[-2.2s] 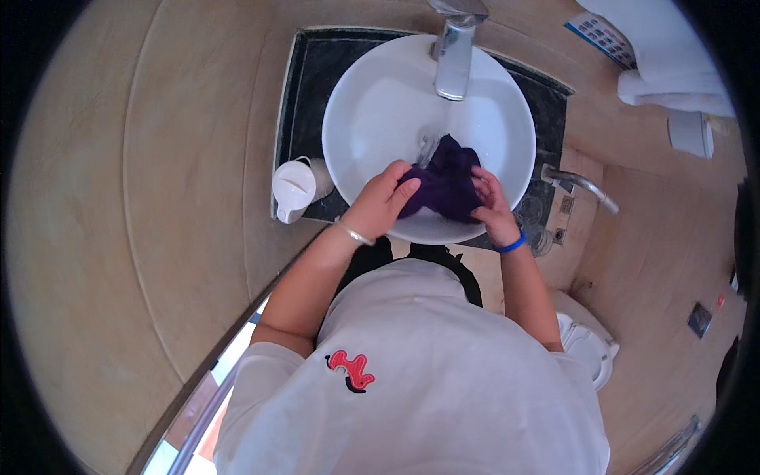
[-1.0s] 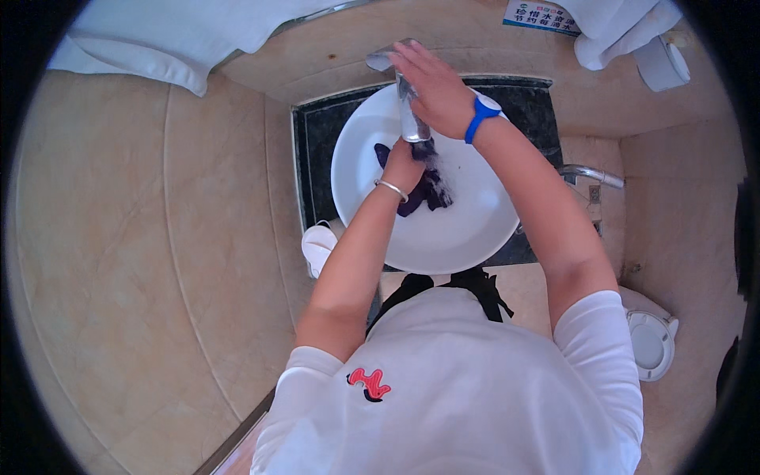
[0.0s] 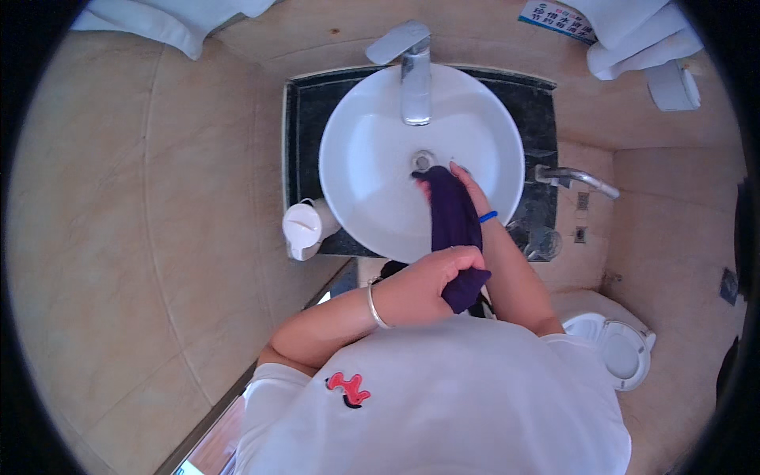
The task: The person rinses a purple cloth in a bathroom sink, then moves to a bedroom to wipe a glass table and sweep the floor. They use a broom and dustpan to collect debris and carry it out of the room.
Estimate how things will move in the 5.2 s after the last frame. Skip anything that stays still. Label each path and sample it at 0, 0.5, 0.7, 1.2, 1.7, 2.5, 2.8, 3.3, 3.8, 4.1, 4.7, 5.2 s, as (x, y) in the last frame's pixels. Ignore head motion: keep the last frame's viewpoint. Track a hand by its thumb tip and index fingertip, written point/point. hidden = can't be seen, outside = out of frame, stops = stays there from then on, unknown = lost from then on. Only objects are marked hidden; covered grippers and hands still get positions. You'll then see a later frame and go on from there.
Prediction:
purple cloth: (455, 232) (432, 235) (406, 202) (398, 209) (388, 180) (377, 199) (375, 196) (400, 205) (390, 202) (369, 216) (415, 167) (394, 196)
left hand: (467, 301)/(481, 277) (425, 323)/(445, 302) (372, 222)/(372, 168) (363, 156)/(394, 157) (383, 162)/(382, 159) (377, 195)/(366, 189) (378, 196)/(365, 188) (408, 221)/(399, 205) (372, 188)/(367, 187) (391, 140)/(393, 147) (414, 183)/(411, 178) (390, 158)/(389, 168)
right hand: (453, 163)/(429, 178) (442, 166)/(419, 177) (453, 163)/(421, 167) (417, 196)/(393, 198) (407, 199)/(403, 172) (419, 199)/(434, 160) (416, 199)/(429, 166) (417, 175)/(394, 191) (420, 174)/(409, 164) (367, 213)/(359, 201) (359, 232)/(346, 220) (426, 210)/(430, 200)

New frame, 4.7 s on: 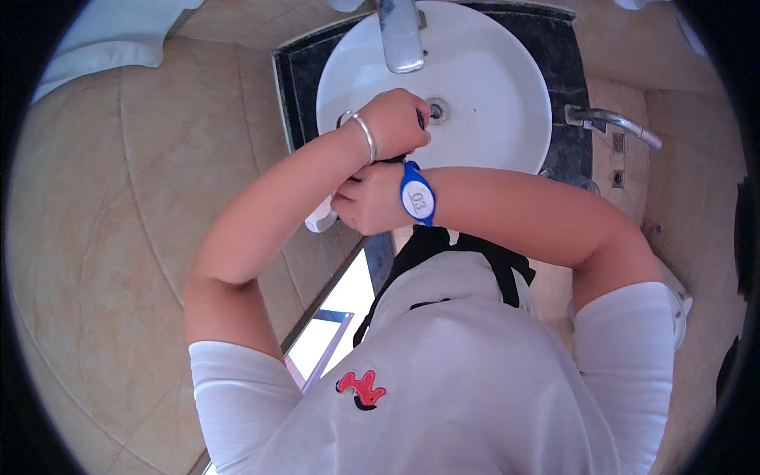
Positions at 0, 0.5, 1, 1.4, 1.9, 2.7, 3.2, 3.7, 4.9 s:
purple cloth: (419, 121) (401, 155) (531, 241) (527, 198) (514, 228) (530, 210) (571, 226) (549, 249) (376, 361)
white electric kettle: (321, 217) (321, 217) (321, 217) (321, 217) (321, 217) (322, 202) (292, 256) (246, 284) (341, 424)
clear glass mug: (580, 195) (580, 195) (580, 195) (580, 195) (580, 195) (578, 190) (598, 193) (583, 186) (318, 372)
clear glass mug: hidden (560, 158) (560, 158) (560, 158) (560, 158) (558, 154) (586, 184) (514, 177) (344, 353)
left hand: (421, 140)/(417, 134) (389, 114)/(390, 125) (423, 202)/(422, 180) (335, 229)/(335, 223) (325, 226)/(316, 221) (332, 218)/(320, 210) (303, 217)/(294, 218) (321, 174)/(322, 164) (358, 391)/(364, 391)
right hand: (366, 202)/(349, 192) (435, 171)/(439, 159) (565, 224)/(576, 212) (561, 180)/(552, 181) (537, 195)/(575, 183) (541, 180)/(563, 159) (607, 194)/(595, 191) (590, 185)/(575, 182) (328, 341)/(336, 346)

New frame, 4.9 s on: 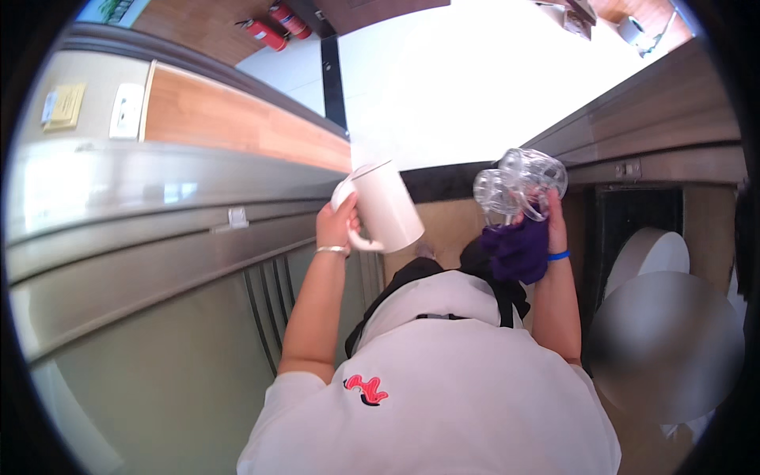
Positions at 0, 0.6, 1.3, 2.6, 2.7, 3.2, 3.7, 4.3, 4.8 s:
purple cloth: (517, 251) (478, 57) (554, 55) (670, 89) (676, 90) (696, 91) (713, 107) hidden hidden
white electric kettle: (382, 207) (334, 121) (377, 13) outside outside (628, 8) hidden hidden hidden
clear glass mug: (534, 178) (468, 6) (573, 26) (685, 89) (690, 88) (704, 87) hidden hidden hidden
clear glass mug: (498, 192) (461, 30) (558, 42) (675, 90) (681, 90) (698, 88) hidden hidden hidden
left hand: (352, 192)/(350, 201) (306, 130)/(307, 139) (377, 24)/(366, 33) outside outside (619, 9)/(609, 2) unknown
right hand: (551, 189)/(527, 192) (474, 17)/(467, 30) (577, 40)/(568, 43) (684, 97)/(679, 97) (688, 95)/(684, 95) (702, 92)/(699, 93) unknown

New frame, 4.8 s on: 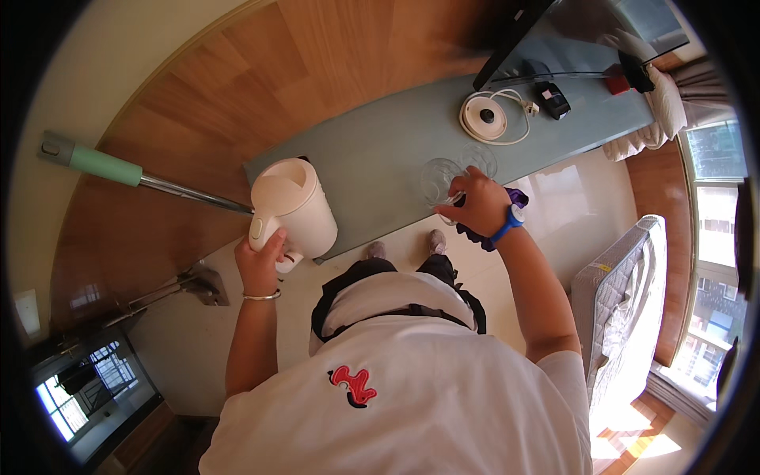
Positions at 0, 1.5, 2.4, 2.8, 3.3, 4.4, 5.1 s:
purple cloth: (493, 220) (497, 173) (620, 202) (579, 209) (579, 113) (563, 155) (563, 155)
white electric kettle: (294, 211) (400, 191) (461, 170) (452, 171) (530, 149) (463, 125) (503, 116)
clear glass mug: (441, 183) hidden (388, 167) stops
clear glass mug: (477, 165) hidden hidden hidden (397, 129) stops
left hand: (283, 228)/(281, 234) (340, 254)/(363, 257) (490, 248)/(480, 249) (501, 250)/(497, 249) (528, 208)/(529, 205) (502, 171)/(489, 161) (503, 169)/(503, 153)
right hand: (447, 210)/(461, 198) (451, 144)/(435, 115) (552, 137)/(544, 95) (501, 122)/(487, 89) (497, 188)/(488, 172) (549, 145)/(552, 125) (529, 136)/(532, 76)

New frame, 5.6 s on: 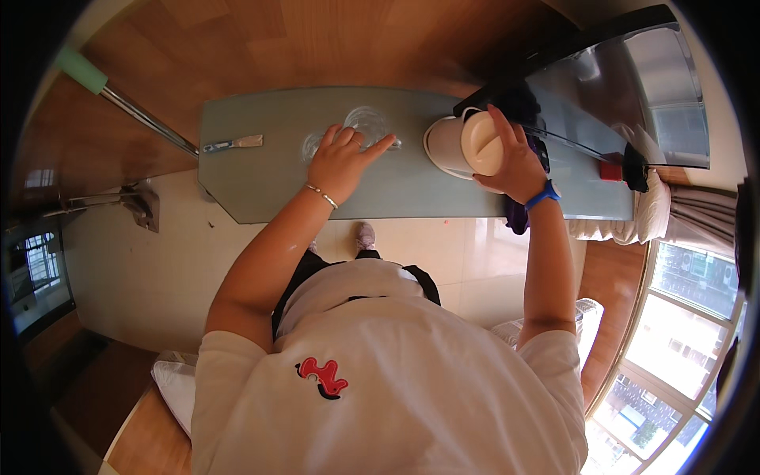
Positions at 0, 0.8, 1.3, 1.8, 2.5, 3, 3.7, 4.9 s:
purple cloth: (518, 211) (518, 211) (518, 211) (518, 211) (518, 211) (539, 190) (523, 191) (523, 191)
white electric kettle: (468, 144) (487, 157) (479, 152) (432, 148) (402, 109) (420, 109) (421, 115) (418, 133)
clear glass mug: (316, 148) (294, 121) stops
round kettle base with white cord: (431, 145) (431, 145) (429, 149) (391, 163) (384, 140) (432, 151) (432, 151) hidden
left hand: (355, 154)/(390, 137) (390, 169)/(411, 157) (430, 183)/(431, 172) (387, 200)/(384, 195) (398, 163)/(401, 156) (418, 128)/(449, 94) (418, 134)/(446, 100) (471, 155)/(488, 136)
right hand: (486, 175)/(499, 108) (503, 183)/(530, 129) (496, 178)/(523, 131) (459, 172)/(461, 119) (477, 171)/(504, 151) (468, 152)/(479, 137) (444, 148)/(451, 142) (490, 154)/(488, 137)

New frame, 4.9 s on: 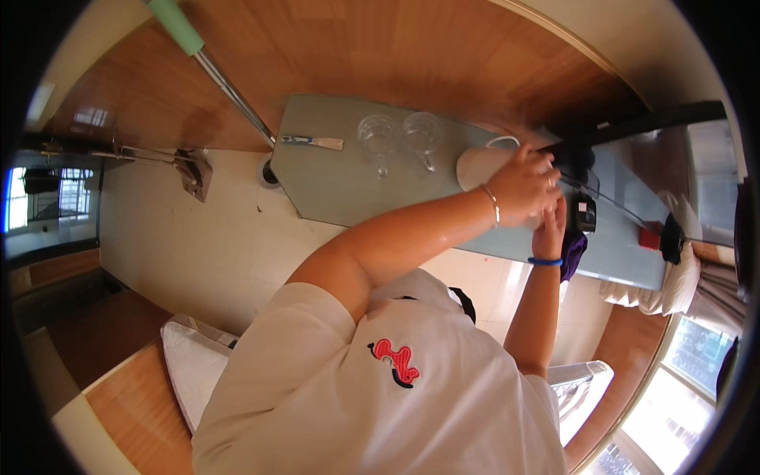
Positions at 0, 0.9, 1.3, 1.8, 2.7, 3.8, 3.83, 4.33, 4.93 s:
white electric kettle: (489, 172) (520, 209) (501, 193) (502, 201) (487, 209) (495, 211) (496, 212) (519, 218) (515, 220)
round kettle base with white cord: hidden (480, 208) (455, 185) (467, 199) (490, 196) (507, 167) (510, 169) (506, 200) (537, 168)
left hand: (534, 203)/(552, 189) (479, 199)/(474, 206) (453, 185)/(453, 177) (465, 202)/(469, 177) (475, 188)/(482, 177) (491, 195)/(498, 174) (492, 196)/(499, 169) (508, 201)/(509, 155) (507, 247)/(536, 227)
right hand: (549, 205)/(549, 189) (554, 227)/(555, 205) (533, 219)/(532, 195) (534, 218)/(529, 202) (497, 222)/(504, 207) (520, 184)/(519, 184) (524, 185)/(523, 185) (573, 151)/(571, 152) (594, 201)/(588, 205)

